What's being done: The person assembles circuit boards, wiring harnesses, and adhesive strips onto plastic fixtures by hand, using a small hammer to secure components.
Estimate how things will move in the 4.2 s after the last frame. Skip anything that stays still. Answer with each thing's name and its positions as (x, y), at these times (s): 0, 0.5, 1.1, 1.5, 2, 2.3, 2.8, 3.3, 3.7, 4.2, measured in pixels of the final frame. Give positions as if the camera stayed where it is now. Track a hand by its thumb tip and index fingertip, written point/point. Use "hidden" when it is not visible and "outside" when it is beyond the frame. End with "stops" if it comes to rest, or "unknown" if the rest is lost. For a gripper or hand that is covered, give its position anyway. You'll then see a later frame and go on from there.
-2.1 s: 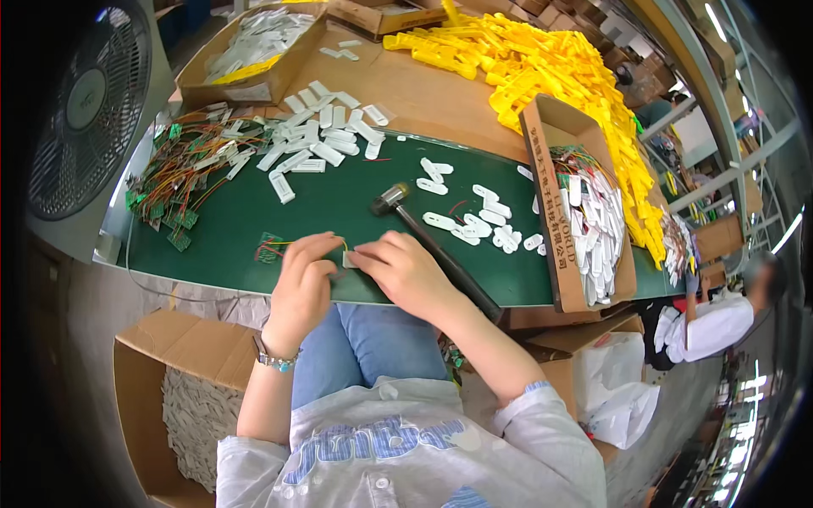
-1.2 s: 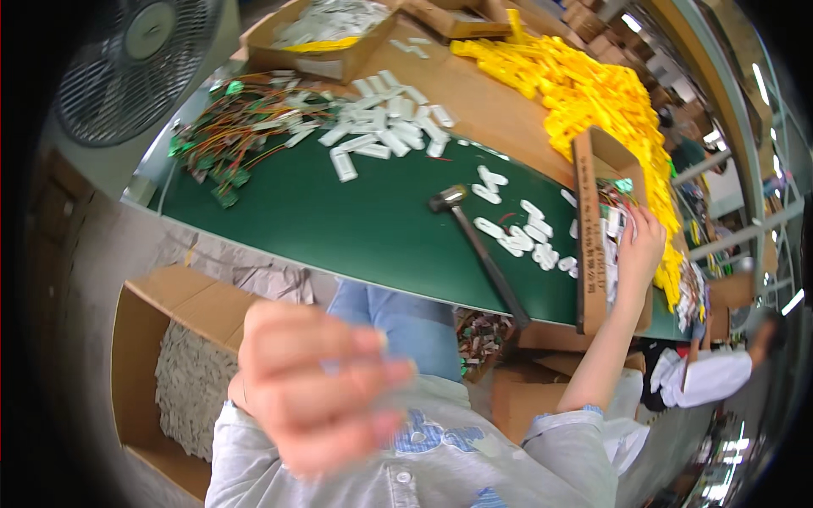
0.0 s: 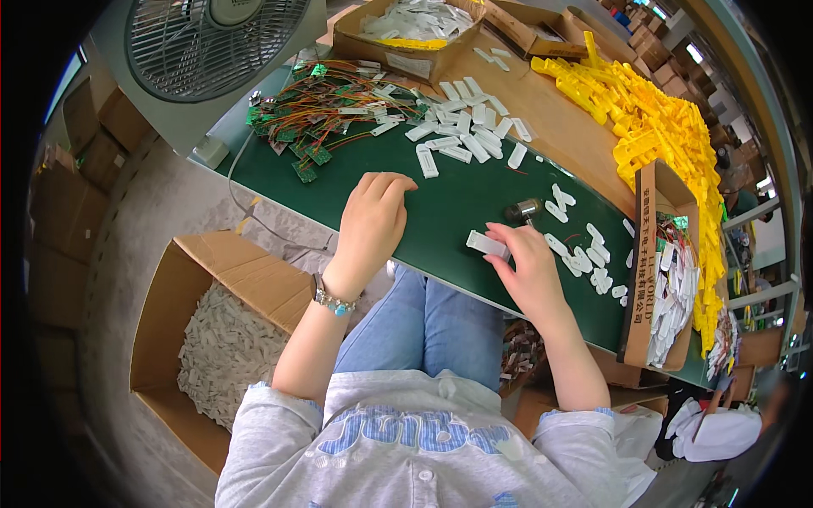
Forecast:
white plastic fixture: (488, 245) (471, 259) (450, 245) (443, 249) (443, 248) (448, 251) (468, 266) (462, 267) stops
clear plastic strip: hidden (471, 257) (506, 233) stops
green circuit board with wires: hidden hidden hidden hidden (356, 146) (394, 169) (379, 191) (376, 193) (375, 204) (375, 211)
left hand: (398, 197)/(411, 187) (454, 267)/(462, 249) (413, 214)/(428, 192) (371, 133)/(370, 125) (339, 45)/(338, 37) (406, 119)/(409, 108) (437, 276)/(454, 262) (426, 262)/(440, 250) (428, 276)/(436, 267) (427, 285)/(440, 270)
right hand: (490, 257)/(491, 227) (474, 271)/(480, 244) (459, 264)/(463, 244) (456, 267)/(452, 249) (456, 268)/(452, 250) (461, 267)/(460, 242) (472, 282)/(481, 241) (474, 289)/(461, 268) stops

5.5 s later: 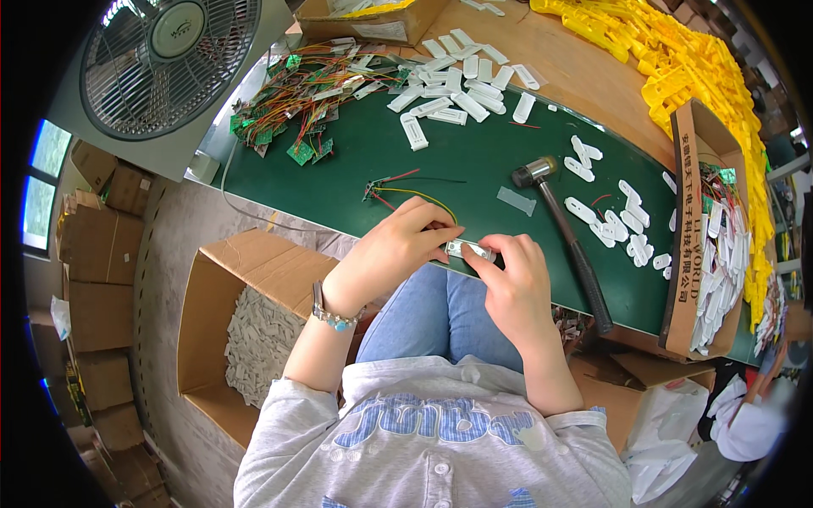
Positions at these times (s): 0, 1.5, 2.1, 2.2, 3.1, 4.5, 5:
clear plastic strip: (516, 201) (516, 201) (516, 201) (516, 201) (516, 201) (504, 226) (467, 249)
right hand: (482, 268)/(467, 249) (478, 271)/(459, 254) (481, 269)/(465, 244) (481, 269)/(465, 243) (499, 245)/(497, 221) (518, 241)/(515, 227) (486, 265)/(471, 247)

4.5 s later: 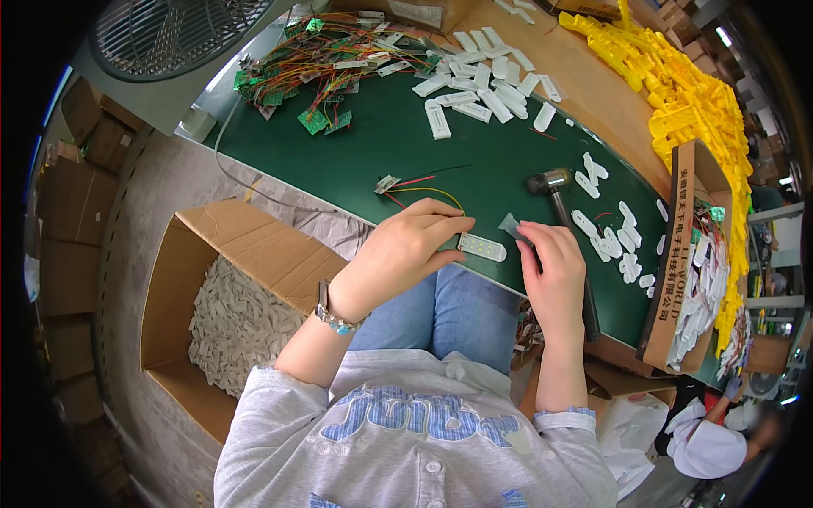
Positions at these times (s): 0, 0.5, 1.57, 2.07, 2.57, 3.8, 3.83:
small black-handled hammer: (567, 227) (567, 227) (591, 275) (554, 290) (542, 290) (559, 247) (559, 247)
white plastic fixture: (481, 248) (476, 246) (483, 248) (482, 249) (482, 247) (775, 223) (768, 234)
clear plastic strip: (514, 229) (477, 246) hidden hidden hidden hidden hidden
green circuit board with wires: (386, 184) (385, 186) (388, 183) (387, 185) (386, 185) (749, 176) (751, 180)
left hand: (455, 259)/(471, 225) (457, 264)/(468, 220) (457, 261)/(467, 238) (458, 262)/(467, 238) (455, 261)/(456, 219) outside outside
right hand: (522, 244)/(523, 231) (489, 264)/(479, 245) (571, 314)/(578, 306) (562, 326)/(574, 311) (546, 322)/(557, 305) (773, 236)/(779, 219) (763, 242)/(769, 229)

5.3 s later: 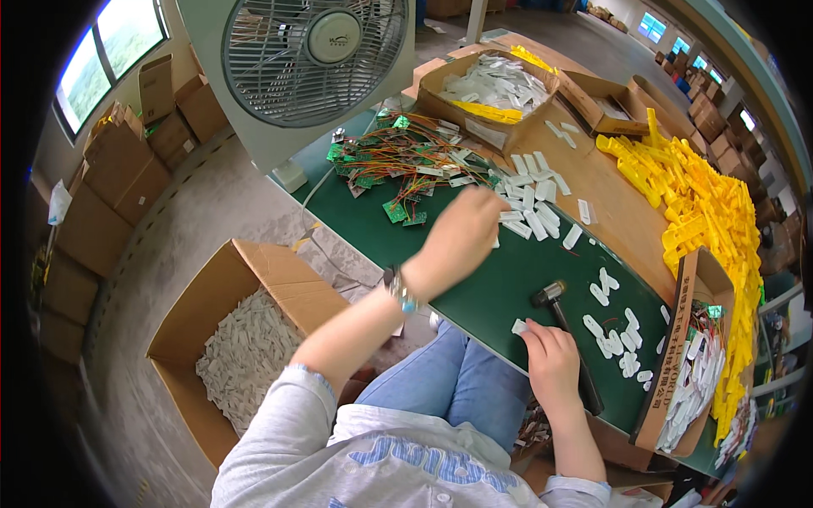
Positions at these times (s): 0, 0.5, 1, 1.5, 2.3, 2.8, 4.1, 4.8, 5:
green circuit board with wires: hidden hidden (479, 179) (482, 250) (466, 256) (455, 272) (457, 270) stops
left hand: (493, 220)/(504, 210) (476, 120)/(478, 114) (519, 112)/(524, 98) (493, 326)/(511, 315) (482, 329)/(492, 320) (474, 342)/(490, 329) (491, 340)/(510, 320) (493, 340)/(503, 318) (492, 340)/(503, 319)
right hand: (528, 345)/(527, 334) (522, 340)/(519, 326) (521, 343)/(517, 328) (519, 340)/(538, 316) (520, 348)/(515, 332) unknown

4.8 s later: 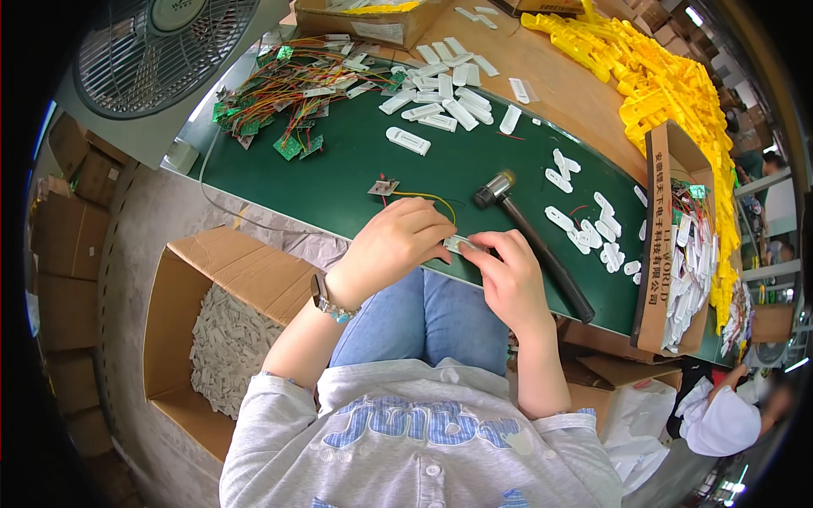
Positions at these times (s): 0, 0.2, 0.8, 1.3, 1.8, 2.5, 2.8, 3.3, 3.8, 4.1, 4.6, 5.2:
small black-handled hammer: (537, 243) (537, 243) (537, 243) (537, 243) (537, 243) (537, 243) (537, 243) (543, 249) (555, 294) (532, 294) (532, 264) (545, 254)
white plastic fixture: (462, 246) (464, 245) (476, 248) (474, 247) (472, 252) (463, 254) (466, 256) (471, 253) (472, 252) (470, 253) (469, 253) (439, 224)
green circuit board with wires: (384, 187) (387, 184) (395, 185) (394, 186) (385, 203) (382, 206) (382, 207) (380, 205) (381, 203) (383, 205) (383, 206) (362, 199)
clear plastic strip: hidden hidden (550, 93) (535, 108) (505, 258) (467, 254) hidden hidden hidden hidden hidden hidden
left hand: (446, 258)/(450, 231) (445, 259)/(452, 231) (451, 258)/(462, 237) (455, 258)/(463, 238) (450, 269)/(461, 239) (451, 272)/(460, 228) (450, 272)/(452, 249) (452, 268)/(452, 249) (451, 268)/(452, 246) (451, 270)/(452, 243) (450, 272)/(439, 224) (409, 256)/(410, 241)
right hand: (481, 261)/(466, 246) (483, 261)/(468, 246) (539, 87)/(544, 84) (533, 106)/(537, 93) (506, 270)/(519, 261) (472, 263)/(466, 250) (474, 269)/(464, 252) (549, 290)/(559, 285) (561, 328)/(572, 299) (550, 327)/(557, 294) (541, 303)/(547, 271) (456, 247)/(453, 221)

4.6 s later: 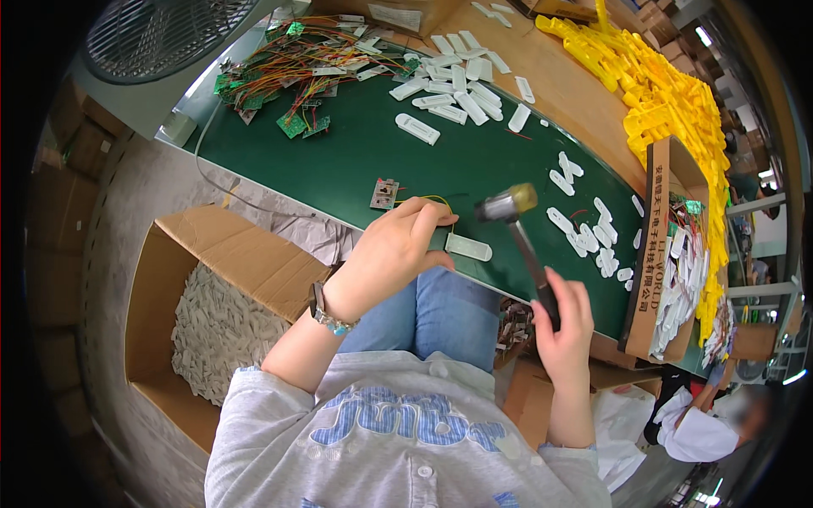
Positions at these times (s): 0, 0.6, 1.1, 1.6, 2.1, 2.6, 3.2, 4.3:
white plastic fixture: (469, 248) (445, 216) (723, 244) hidden hidden hidden hidden hidden
green circuit board with wires: (385, 193) (366, 185) hidden hidden hidden hidden hidden hidden
white plastic fixture: hidden hidden hidden hidden (488, 103) (495, 178) (493, 226) (489, 224)
left hand: (447, 265)/(441, 216) (410, 246)/(413, 231) (420, 214)/(449, 184) (429, 220)/(456, 183) (436, 222)/(463, 185) (439, 224)/(461, 193) (320, 74)/(324, 67) (346, 48)/(348, 29)
right hand: (536, 302)/(545, 271) (459, 241)/(458, 214) (722, 257)/(728, 240) (627, 208)/(625, 193) (490, 97)/(494, 93) (512, 172)/(516, 171) (481, 251)/(482, 233) (484, 250)/(486, 233)

